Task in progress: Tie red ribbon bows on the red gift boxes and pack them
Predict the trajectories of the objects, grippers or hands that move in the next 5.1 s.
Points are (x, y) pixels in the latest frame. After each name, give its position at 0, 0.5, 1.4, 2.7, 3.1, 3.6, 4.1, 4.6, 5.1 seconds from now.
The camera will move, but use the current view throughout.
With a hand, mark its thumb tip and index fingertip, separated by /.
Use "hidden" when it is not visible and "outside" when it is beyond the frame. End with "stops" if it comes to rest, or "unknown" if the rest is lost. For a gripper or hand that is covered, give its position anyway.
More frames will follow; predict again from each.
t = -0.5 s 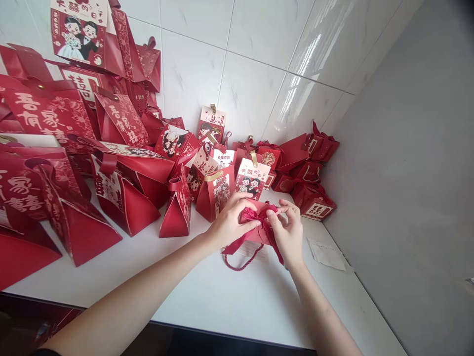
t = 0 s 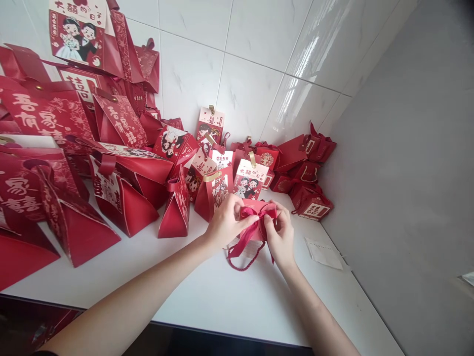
left hand: (253, 216)/(241, 207) (246, 211)/(251, 214) (249, 212)/(247, 214) (243, 204)/(233, 215) (241, 203)/(232, 214) (239, 199)/(230, 212) (240, 199)/(234, 213) (243, 201)/(237, 212) (236, 198)/(233, 211)
right hand: (268, 215)/(264, 217) (269, 216)/(264, 215) (274, 214)/(264, 220) (272, 212)/(274, 226) (272, 212)/(277, 226) (272, 211)/(274, 223) (275, 208)/(275, 216) (277, 208)/(271, 215) (278, 207)/(272, 212)

